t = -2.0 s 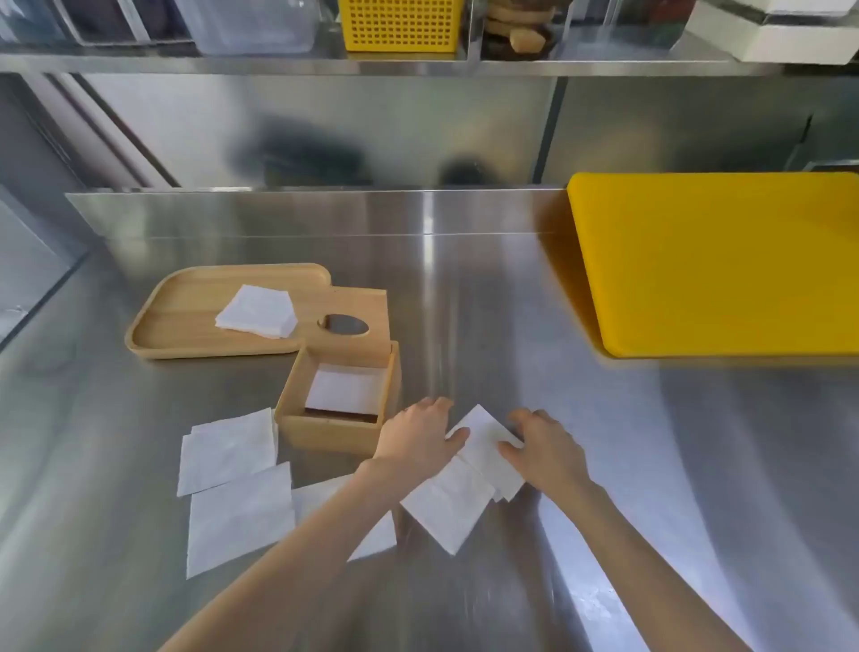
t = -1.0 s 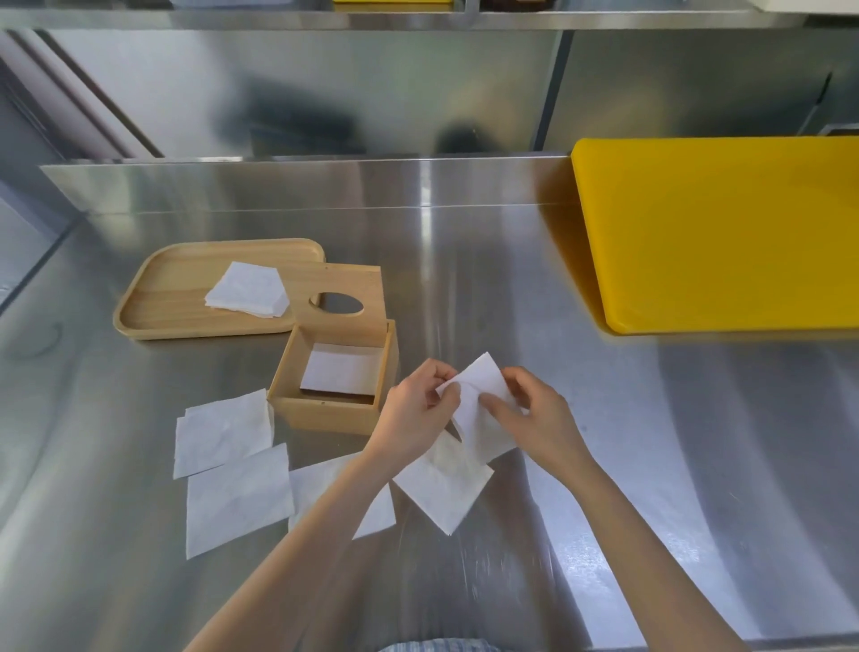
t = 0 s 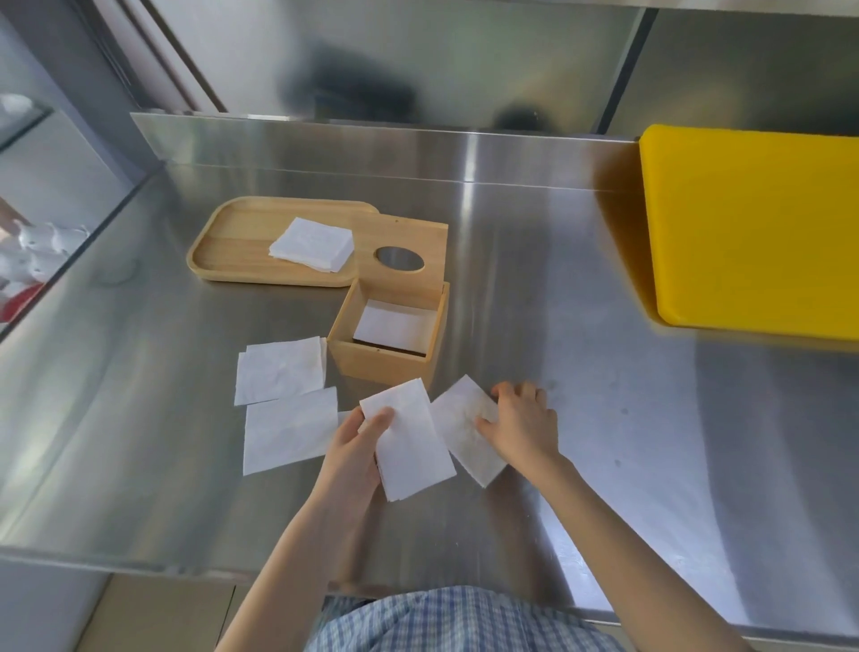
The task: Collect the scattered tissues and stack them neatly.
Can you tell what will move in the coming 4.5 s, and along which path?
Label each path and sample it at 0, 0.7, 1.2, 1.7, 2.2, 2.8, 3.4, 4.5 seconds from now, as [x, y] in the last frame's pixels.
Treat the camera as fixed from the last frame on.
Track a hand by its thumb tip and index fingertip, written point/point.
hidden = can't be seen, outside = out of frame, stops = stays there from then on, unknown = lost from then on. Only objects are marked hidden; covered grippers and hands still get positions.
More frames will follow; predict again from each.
white tissue: [468, 430] [456, 392] [410, 446] [353, 461] [289, 451] [259, 442] hidden hidden
white tissue: [376, 430] [376, 430] [376, 430] [376, 430] [366, 444] [351, 436] [211, 417] [193, 438]
white tissue: [290, 429] [290, 429] [290, 429] [290, 429] [290, 429] [290, 429] hidden [328, 420]
left hand: [389, 405]/[398, 400] [394, 417]/[411, 404] [360, 408]/[400, 409] [328, 444]/[345, 428] [268, 436]/[287, 412] [248, 424]/[265, 405] [246, 393]/[286, 382] [208, 422]/[221, 408]
right hand: [478, 412]/[498, 390] [459, 382]/[459, 380] [417, 431]/[429, 423] [400, 415]/[402, 404] [378, 422]/[382, 392] [387, 402]/[386, 401] [268, 404]/[269, 395] [320, 423]/[353, 402]

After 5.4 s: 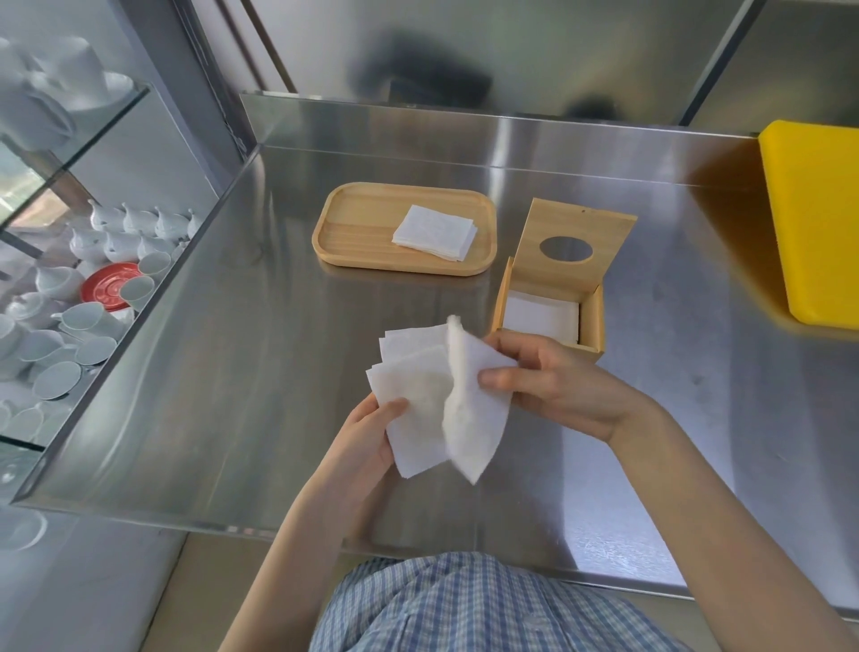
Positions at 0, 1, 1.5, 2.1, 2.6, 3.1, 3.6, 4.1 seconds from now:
white tissue: [474, 401] [419, 422] [390, 407] [387, 408] hidden hidden hidden hidden
white tissue: [412, 341] [412, 341] [417, 352] [418, 340] [415, 392] [426, 409] [435, 381] [497, 369]
left hand: [408, 402]/[426, 382] [399, 406]/[417, 391] [368, 387]/[384, 376] [366, 389]/[380, 379] [400, 382]/[425, 371] [405, 393]/[429, 389] [415, 371]/[436, 356] [464, 353]/[484, 353]
right hand: [472, 376]/[456, 367] [422, 357]/[418, 350] [425, 338]/[419, 312] [426, 323]/[426, 320] [422, 394]/[419, 372] [434, 410]/[441, 397] [460, 385]/[466, 376] [530, 381]/[525, 373]

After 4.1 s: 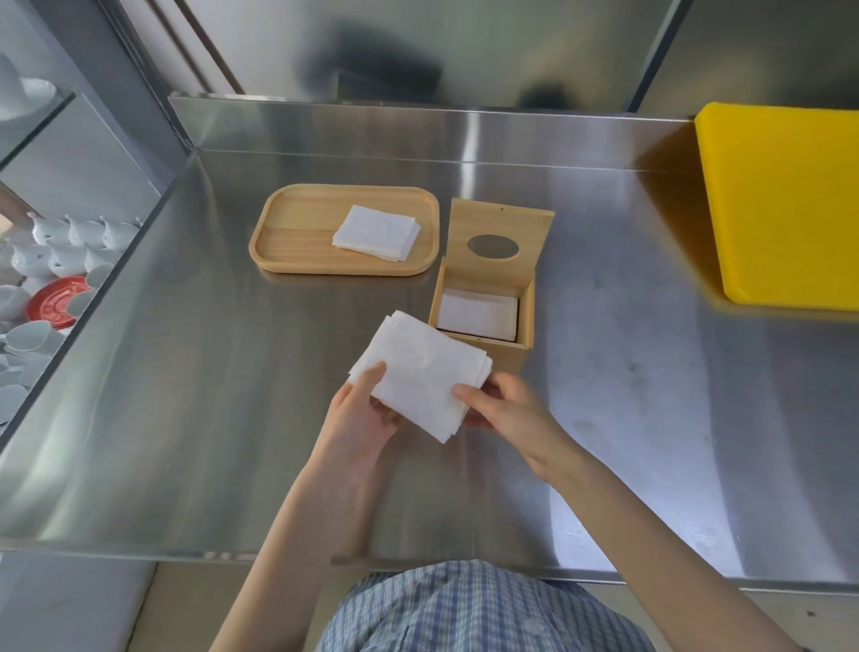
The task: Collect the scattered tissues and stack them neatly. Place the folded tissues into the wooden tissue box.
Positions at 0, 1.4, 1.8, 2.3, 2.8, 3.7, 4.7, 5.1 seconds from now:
white tissue: [421, 374] [482, 311] [484, 310] [483, 302] [480, 303] [492, 306] stops
left hand: [387, 360]/[409, 358] [453, 294]/[451, 287] [463, 297]/[453, 286] [481, 312]/[460, 315] [479, 315]/[465, 309] [352, 233]/[348, 227] [344, 221]/[329, 225] [360, 220]/[345, 231]
right hand: [456, 384]/[452, 376] [525, 304]/[510, 300] [519, 297]/[511, 292] [508, 312]/[500, 309] [503, 319]/[496, 324] [402, 261]/[401, 247] [390, 238]/[408, 244] [388, 244]/[422, 236]

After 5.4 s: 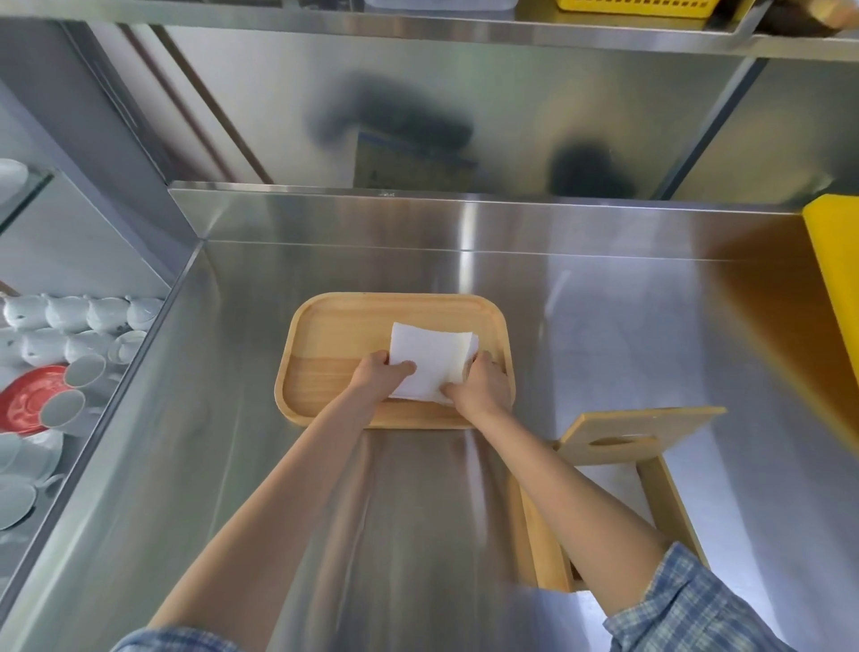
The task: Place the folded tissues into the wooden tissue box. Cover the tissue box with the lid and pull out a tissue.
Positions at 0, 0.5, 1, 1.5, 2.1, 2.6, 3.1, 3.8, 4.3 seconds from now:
stack of folded white tissues: [432, 362] [415, 397] [492, 521] [620, 555] [620, 521] [612, 517] [617, 523] [606, 510] [641, 550]
left hand: [409, 361]/[403, 364] [392, 393]/[402, 389] [470, 523]/[479, 507] [562, 552]/[570, 542] [561, 508]/[564, 496] [564, 499]/[559, 470] [587, 516]/[574, 493] [594, 537]/[566, 489] [598, 470]/[586, 451]
right hand: [444, 384]/[470, 365] [431, 417]/[458, 377] [538, 506]/[538, 482] [674, 535]/[670, 514] [668, 502]/[658, 499] [649, 498]/[639, 476] [653, 512]/[621, 497] [635, 515]/[621, 509] [714, 472]/[690, 463]

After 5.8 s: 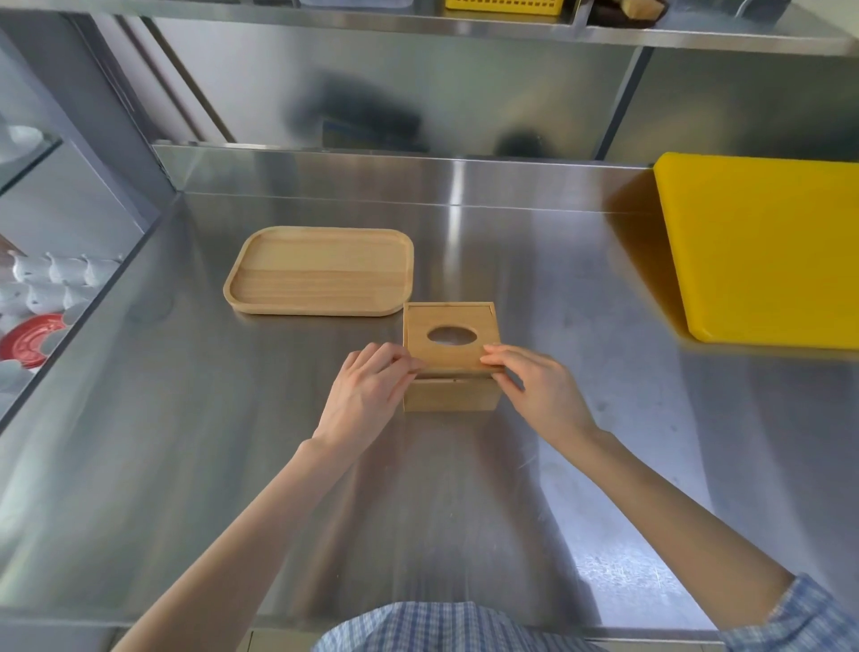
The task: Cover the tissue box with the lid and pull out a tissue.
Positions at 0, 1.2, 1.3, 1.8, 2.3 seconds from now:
left hand: [406, 372]/[416, 366] [412, 330]/[386, 329] [415, 336]/[390, 333] [415, 340]/[407, 335] [412, 342]/[411, 337]
right hand: [496, 374]/[485, 363] [451, 341]/[441, 337] [450, 342]/[442, 339] [440, 338]/[452, 345] [456, 324]/[458, 320]

